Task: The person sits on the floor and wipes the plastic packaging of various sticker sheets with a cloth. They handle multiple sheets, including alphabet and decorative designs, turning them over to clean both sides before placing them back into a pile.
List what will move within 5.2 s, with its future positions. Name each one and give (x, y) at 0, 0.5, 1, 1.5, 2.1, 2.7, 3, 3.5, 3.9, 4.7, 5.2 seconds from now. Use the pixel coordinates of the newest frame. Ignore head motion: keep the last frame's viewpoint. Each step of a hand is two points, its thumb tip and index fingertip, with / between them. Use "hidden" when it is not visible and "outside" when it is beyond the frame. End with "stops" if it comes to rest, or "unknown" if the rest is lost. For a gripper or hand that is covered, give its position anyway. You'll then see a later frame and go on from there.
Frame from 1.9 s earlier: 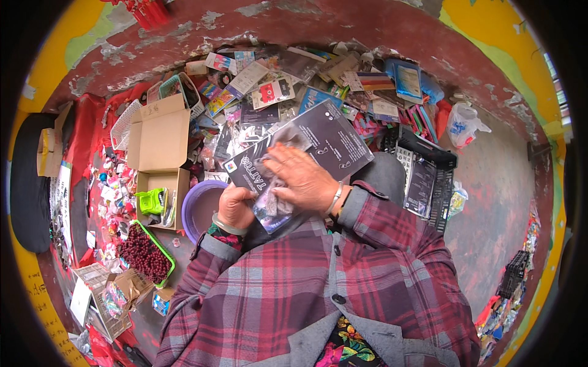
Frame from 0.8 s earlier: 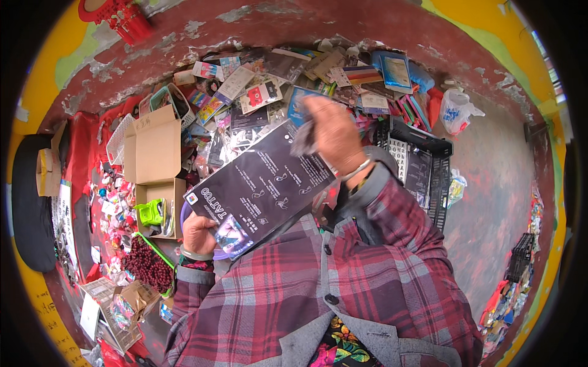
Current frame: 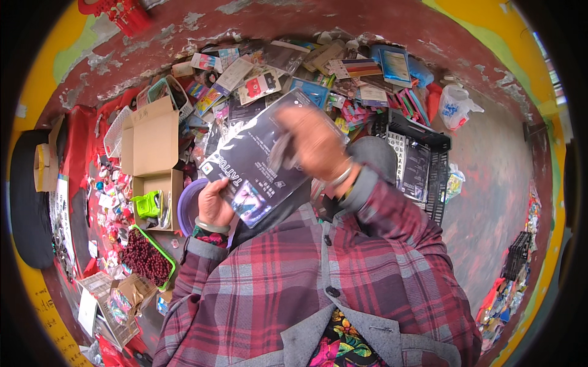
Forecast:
black tattoo sticker sheet pack: (268, 156) (269, 152) (262, 160) (276, 155) (291, 148) (292, 146) (282, 143) (248, 145) (286, 111) (418, 217) (392, 231)
gray cleaning cloth: (283, 149) (291, 150) (345, 106) (294, 137) (261, 158) (272, 149) (268, 154) (327, 140) (330, 189) (406, 241) (380, 241)
left hand: (224, 180)/(231, 163) (225, 172)/(230, 154) (211, 181)/(217, 164) (213, 146)/(246, 129) (212, 150)/(242, 133) (235, 154)/(252, 144) (219, 157)/(236, 145) (198, 159)/(210, 144) (213, 123)/(229, 105) (293, 123)/(311, 116) unknown
right hand: (296, 133)/(284, 114) (293, 150)/(281, 133) (362, 100)/(361, 87) (299, 131)/(296, 110) (257, 160)/(244, 143) (268, 185)/(251, 174) (272, 190)/(257, 182) (339, 124)/(332, 120) (324, 143)/(318, 157) (420, 231)/(418, 233) (387, 236)/(385, 240)

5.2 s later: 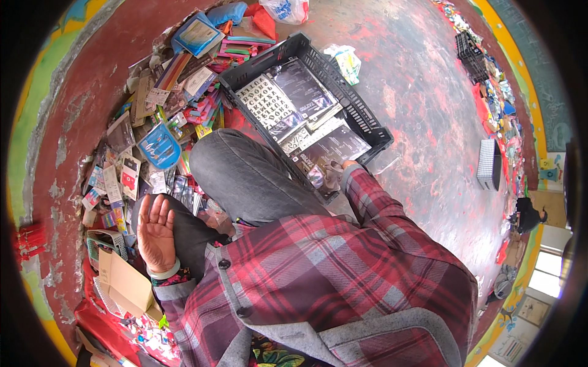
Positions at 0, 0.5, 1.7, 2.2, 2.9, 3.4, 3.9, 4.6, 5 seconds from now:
black tattoo sticker sheet pack: (333, 153) (325, 150) (245, 97) stops
gray cleaning cloth: (329, 172) (330, 170) (158, 109) (163, 117) (163, 143) (156, 144) (167, 132) (208, 97) (178, 95)
blue headphone blister pack: (159, 146) (159, 146) (171, 148) (180, 155) (133, 145) (140, 156) (137, 138) (198, 105) (216, 12)
right hand: (330, 164)/(332, 168) (326, 152)/(323, 155) (155, 70)/(146, 82) (156, 81)/(152, 96) (133, 129)/(132, 127) (123, 116)/(125, 110) (137, 109)/(132, 112) (190, 84)/(194, 86) (170, 71)/(166, 75)

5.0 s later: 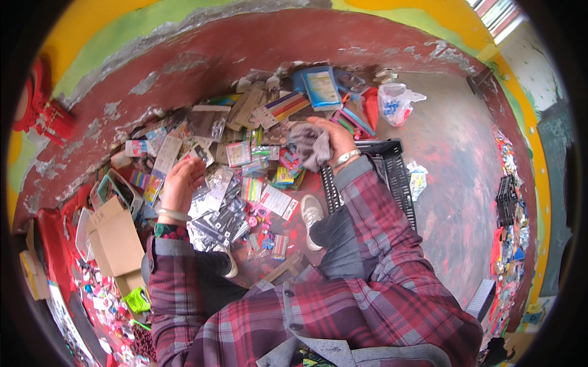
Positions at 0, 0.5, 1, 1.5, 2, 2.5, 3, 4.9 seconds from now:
gray cleaning cloth: (311, 145) (301, 245) (310, 236) (308, 237) (306, 236) (313, 241) (311, 236) (309, 212)
stack of packaged sticker sheets: (221, 218) (221, 218) (221, 218) (211, 215) (209, 195) (211, 184) (202, 181) (258, 164)
left hand: (189, 162)/(198, 159) (159, 173)/(167, 174) (219, 237)/(216, 238) (216, 230)/(215, 233) (194, 200)/(201, 195) (195, 188)/(200, 187) (182, 187)/(184, 185) (257, 215)/(244, 196)
right hand: (319, 120)/(310, 118) (269, 236)/(267, 235) (276, 224)/(276, 219) (274, 227)/(269, 219) (275, 225)/(276, 220) (278, 230)/(275, 223) (274, 225)/(271, 219) (281, 244)/(281, 241)

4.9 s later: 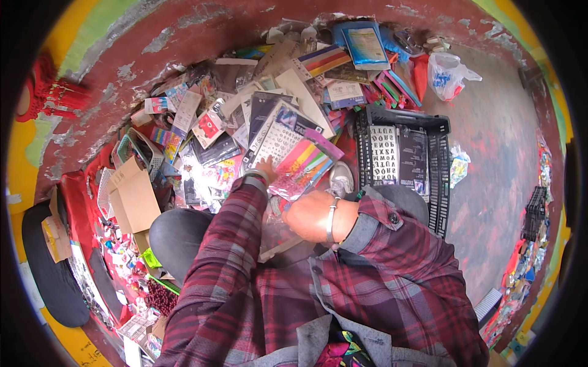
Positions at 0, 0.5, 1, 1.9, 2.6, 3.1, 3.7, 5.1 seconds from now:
gray cleaning cloth: (334, 193) (333, 211) (337, 205) (345, 184) (289, 116) (253, 106) (252, 94) (326, 82)
stack of packaged sticker sheets: (280, 128) (284, 131) (244, 200) stops
pink pack of colored paper strips: (305, 165) (313, 170) (316, 172) (246, 133) (240, 131) (255, 148) (271, 159) (264, 144)
left hand: (281, 177)/(269, 155) (285, 176)/(280, 164) (299, 177)/(299, 167) (196, 145)/(211, 118) (199, 126)/(220, 105) (217, 139)/(243, 112) (261, 170)/(276, 137) (236, 133)/(247, 113)
right hand: (296, 226)/(297, 222) (297, 249)/(298, 244) (299, 242)/(301, 237) (308, 151)/(297, 147) (311, 87)/(288, 55) (254, 107)/(252, 74) (238, 148)/(224, 122) (335, 55)/(330, 52)

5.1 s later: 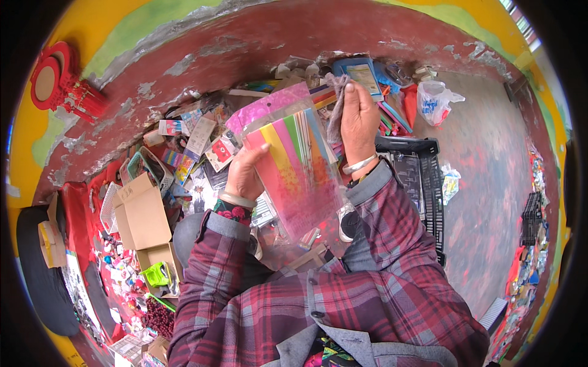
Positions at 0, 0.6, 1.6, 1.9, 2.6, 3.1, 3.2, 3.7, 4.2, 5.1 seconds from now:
gray cleaning cloth: (337, 108) (279, 138) (324, 134) (321, 142) (329, 143) (293, 145) (275, 146) (267, 145) (266, 151) (268, 156)
pink pack of colored paper strips: (287, 158) (280, 134) (283, 155) (278, 148) (259, 118) (242, 111) (247, 108) (247, 107) (246, 106) (255, 112)
left hand: (265, 147)/(273, 132) (227, 136)/(253, 127) (248, 136)/(266, 129) (239, 131)/(257, 123) (225, 142)/(243, 122) (242, 134)/(254, 124) (241, 136)/(254, 128) (230, 137)/(253, 126) (224, 138)/(247, 134) (235, 137)/(253, 123)
right hand: (344, 87)/(340, 85) (256, 172)/(247, 149) (308, 109)/(298, 108) (302, 124)/(297, 124) (310, 126)/(305, 125) (295, 125)/(296, 106) (260, 164)/(259, 137) (262, 169)/(253, 143) (258, 180)/(244, 160) (277, 149)/(269, 126)

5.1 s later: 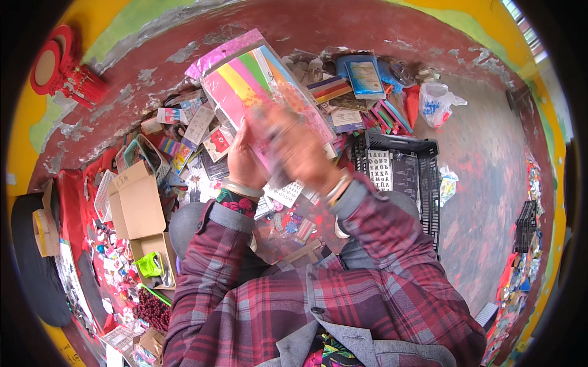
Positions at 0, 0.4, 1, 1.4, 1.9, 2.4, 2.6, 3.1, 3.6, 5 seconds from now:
gray cleaning cloth: (271, 147) (279, 114) (311, 128) (329, 95) (264, 163) (295, 130) (304, 115) (268, 149) (285, 113) (309, 142)
pink pack of colored paper strips: (259, 101) (250, 97) (230, 93) (279, 85) (258, 126) (238, 122) (237, 120) (271, 118) (283, 137) (290, 160)
left hand: (237, 126)/(256, 113) (228, 120)/(252, 102) (214, 120)/(230, 103) (235, 116)/(248, 117) (223, 117)/(242, 107) (210, 118)/(227, 105) (205, 119)/(217, 105) (220, 121)/(251, 108) (255, 134)/(273, 117) (294, 172)/(304, 143)
right hand: (280, 140)/(273, 116) (282, 127)/(280, 105) (315, 107)/(303, 101) (316, 104)/(316, 88) (274, 171)/(259, 160) (306, 141)/(293, 125) (325, 122)/(316, 107) (257, 183)/(249, 149) (286, 136)/(283, 104) (306, 104)/(306, 114)

